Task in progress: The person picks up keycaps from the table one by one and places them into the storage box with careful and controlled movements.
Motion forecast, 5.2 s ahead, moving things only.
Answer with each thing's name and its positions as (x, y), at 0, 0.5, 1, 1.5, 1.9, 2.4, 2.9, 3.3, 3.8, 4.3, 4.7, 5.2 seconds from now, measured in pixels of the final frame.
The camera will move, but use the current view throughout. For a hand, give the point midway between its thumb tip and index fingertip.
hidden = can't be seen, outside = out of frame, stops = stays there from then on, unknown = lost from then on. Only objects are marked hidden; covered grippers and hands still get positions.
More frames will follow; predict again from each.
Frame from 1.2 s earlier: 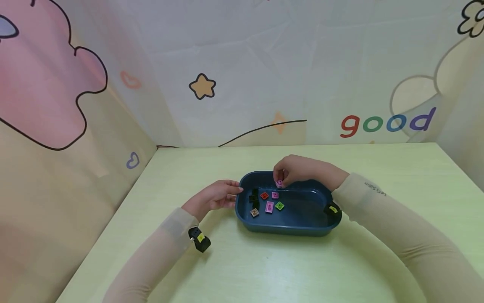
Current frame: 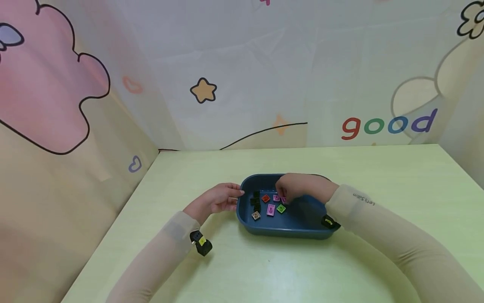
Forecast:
beige keycap: hidden hidden hidden (350, 189) (350, 189) (350, 189) (350, 189) (350, 189) (350, 187) (347, 173) (331, 164) (307, 166)
right hand: (283, 198) (283, 199) (284, 187) (312, 173) (333, 174) (347, 178) (348, 184) (344, 187) (346, 187) (341, 174) (326, 166) (304, 168)

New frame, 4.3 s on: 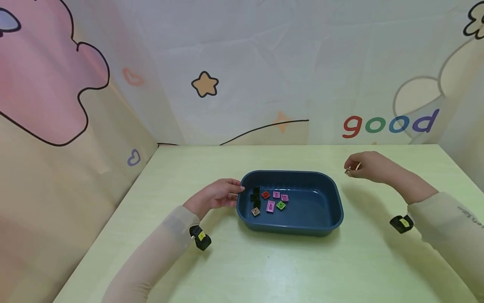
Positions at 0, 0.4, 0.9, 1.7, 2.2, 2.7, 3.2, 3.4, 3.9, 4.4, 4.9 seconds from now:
beige keycap: (348, 172) (332, 162) (309, 164) (280, 185) (279, 197) (278, 206) (276, 211) stops
right hand: (342, 172) (327, 164) (305, 166) (278, 184) (277, 194) (276, 203) (277, 208) (276, 209) (280, 187) (313, 185) (348, 203)

